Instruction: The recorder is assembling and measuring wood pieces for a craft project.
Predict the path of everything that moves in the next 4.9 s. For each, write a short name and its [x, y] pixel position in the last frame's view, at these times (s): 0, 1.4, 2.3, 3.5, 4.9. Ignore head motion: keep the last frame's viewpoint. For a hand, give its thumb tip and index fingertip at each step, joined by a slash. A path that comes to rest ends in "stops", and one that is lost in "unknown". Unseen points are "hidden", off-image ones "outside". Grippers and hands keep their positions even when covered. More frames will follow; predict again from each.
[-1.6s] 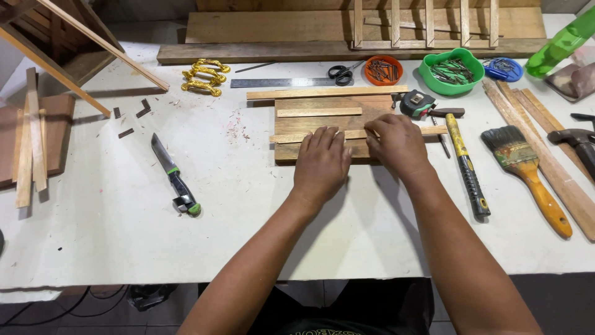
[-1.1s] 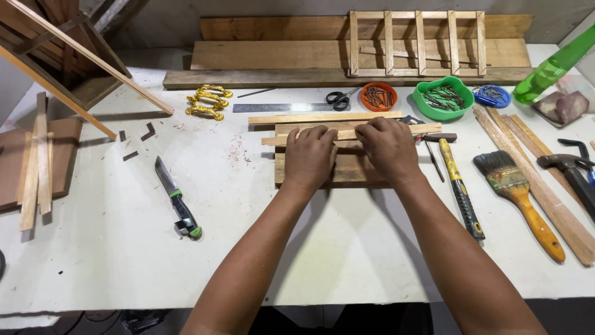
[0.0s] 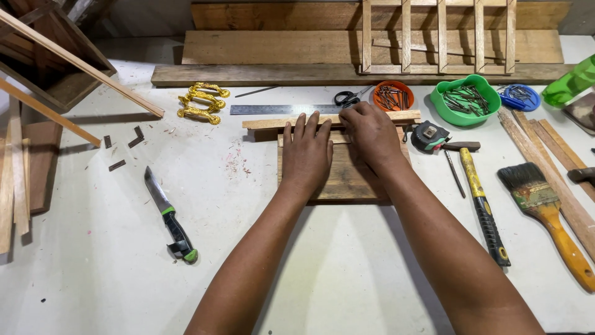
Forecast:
long wooden strip with a reddish face: [333, 120] [334, 162] [334, 168] [333, 170] [341, 170]
folded piece of sandpaper: hidden [322, 176] [353, 164] [337, 164] [396, 166]
left hand: [330, 142]/[327, 121] [312, 198]/[317, 176] [328, 170]/[322, 157] [335, 187]/[326, 180] [344, 209]/[329, 174]
right hand: [347, 123]/[343, 114] [346, 167]/[344, 154] [365, 168]/[366, 160] [344, 184]/[342, 165] [394, 176]/[391, 164]

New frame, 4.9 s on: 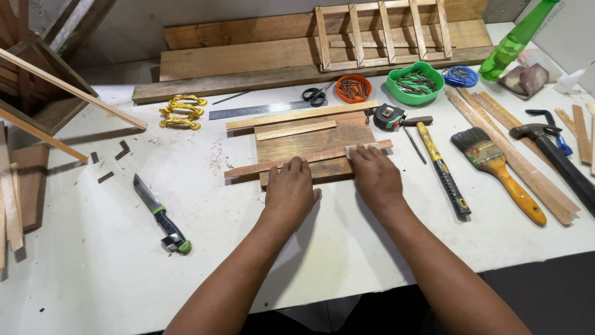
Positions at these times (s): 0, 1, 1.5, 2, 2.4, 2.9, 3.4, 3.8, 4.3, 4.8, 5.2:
long wooden strip with a reddish face: [310, 159] [310, 157] [302, 158] [306, 156] [307, 158] [306, 157] [303, 159] [305, 156] [302, 159] [316, 159] [330, 155]
folded piece of sandpaper: [359, 150] [345, 149] [350, 147] [333, 149] [330, 152] [359, 144] [334, 151] [358, 143] [310, 163] [307, 163] [268, 162]
left hand: [317, 194]/[300, 164] [303, 184]/[300, 160] [288, 183]/[289, 166] [296, 186]/[297, 161] [295, 183]/[297, 161] [293, 182]/[296, 159] [292, 182]/[291, 163] [294, 180]/[292, 157] [298, 180]/[303, 145] [349, 183]/[326, 154] [310, 189]/[279, 153]
right hand: [358, 159]/[354, 149] [338, 160]/[336, 150] [345, 156]/[343, 146] [331, 163]/[325, 151] [329, 164]/[323, 153] [353, 150]/[352, 144] [328, 160]/[327, 151] [352, 150]/[351, 143] [319, 159]/[314, 141] [352, 154]/[349, 148] [347, 156]/[346, 151]

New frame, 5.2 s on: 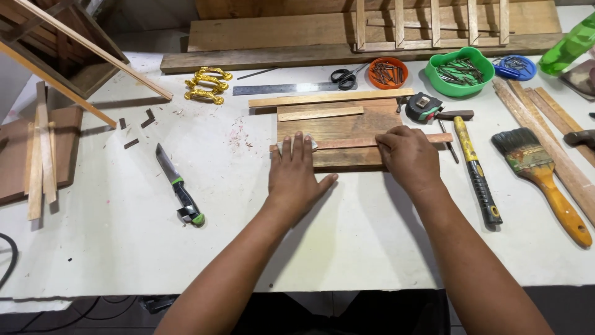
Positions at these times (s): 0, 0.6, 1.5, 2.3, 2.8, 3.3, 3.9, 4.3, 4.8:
long wooden strip with a reddish face: [361, 142] [359, 141] [363, 143] [367, 142] [368, 142] [362, 145] [357, 148] [349, 155] [339, 159]
folded piece of sandpaper: [297, 145] [331, 142] [351, 139] [340, 139] [292, 146] [348, 141] [309, 151] [316, 162] [333, 168]
left hand: [337, 175]/[308, 136] [375, 179]/[341, 134] [386, 179]/[363, 133] [370, 176]/[352, 134] [313, 179]/[299, 141] [370, 175]/[359, 133] [335, 175]/[328, 154] [320, 175]/[317, 154] [337, 182]/[335, 163]
right hand: [379, 144]/[379, 140] [375, 142]/[376, 137] [377, 143]/[377, 137] [380, 142]/[379, 138] [378, 142]/[378, 139] [376, 144]/[375, 139] [375, 143]/[376, 137] [375, 147]/[378, 139] [363, 151]/[364, 145]

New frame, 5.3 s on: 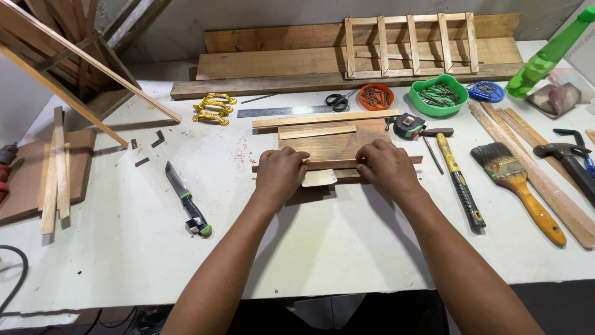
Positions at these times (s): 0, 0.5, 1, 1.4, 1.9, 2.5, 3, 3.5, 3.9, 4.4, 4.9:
left hand: [305, 164]/[306, 158] [311, 165]/[307, 163] [323, 203]/[316, 197] [295, 203]/[289, 202] [283, 190]/[279, 180] [319, 179]/[318, 177] [311, 175]/[311, 174] [294, 182]/[288, 177] [251, 197]/[246, 194] [242, 195]/[236, 188] [356, 152]/[355, 147]
right hand: [359, 165]/[362, 158] [358, 165]/[360, 161] [330, 197]/[333, 188] [305, 204]/[306, 195] [292, 191]/[292, 181] [349, 171]/[349, 165] [340, 171]/[342, 166] [305, 188]/[300, 175] [259, 199]/[260, 190] [249, 196]/[250, 187] [364, 155]/[369, 146]

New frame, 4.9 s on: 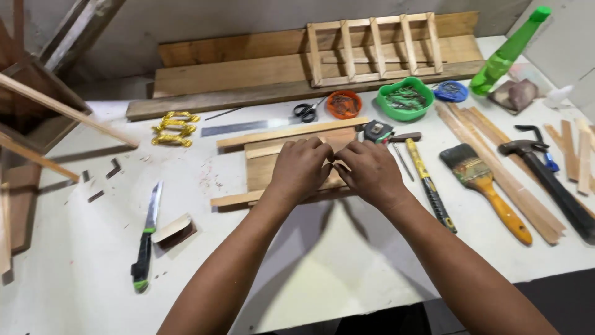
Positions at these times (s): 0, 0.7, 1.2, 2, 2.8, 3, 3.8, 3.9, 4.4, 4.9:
black and green tape measure: [377, 132] [391, 129] [393, 130] [360, 148] [300, 162] stops
left hand: [329, 166]/[327, 160] [380, 147]/[383, 124] [382, 148]/[384, 124] [353, 159]/[353, 141] [280, 138]/[281, 135] [277, 134]/[279, 133] [377, 137]/[375, 130] [382, 134]/[379, 131] [380, 127]/[378, 128] [367, 132]/[358, 133]
right hand: [337, 169]/[341, 160] [393, 145]/[393, 125] [394, 139]/[393, 124] [367, 153]/[364, 140] [340, 137]/[338, 128] [339, 130]/[340, 124] [396, 135]/[396, 123] [399, 134]/[400, 123] [400, 132]/[395, 126] [369, 133]/[373, 131]

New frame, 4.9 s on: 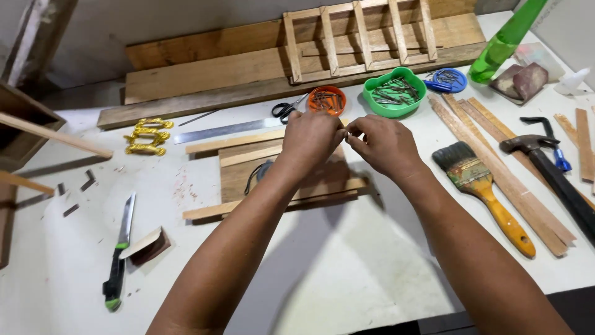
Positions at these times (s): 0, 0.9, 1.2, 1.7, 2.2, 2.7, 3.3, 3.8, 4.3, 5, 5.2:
long wooden strip with a reddish face: [274, 199] [274, 199] [274, 199] [274, 199] [277, 200] [273, 194] [269, 196] [265, 198] [261, 198] stops
black and green tape measure: [264, 172] [304, 165] [314, 177] [308, 185] [303, 188] [301, 190] [297, 186] stops
small white marking stick: hidden [326, 149] [359, 161] [366, 160] [359, 165] [359, 166] [352, 164] hidden hidden hidden hidden
left hand: [345, 134]/[336, 135] [328, 165]/[312, 164] [334, 178]/[319, 171] [327, 182]/[317, 179] [320, 184]/[308, 182] [320, 187]/[310, 186] [317, 180]/[306, 179] [319, 180]/[313, 177] [317, 181]/[307, 186] [321, 180]/[303, 183] [321, 180]/[304, 180]
right hand: [348, 137]/[353, 133] [329, 154]/[332, 151] [360, 165]/[361, 163] [366, 165]/[368, 162] [359, 171]/[364, 169] [359, 172]/[364, 170] [352, 170]/[357, 165] [326, 184]/[332, 177] [324, 188]/[328, 178] [326, 183]/[329, 176] [328, 184]/[329, 177]

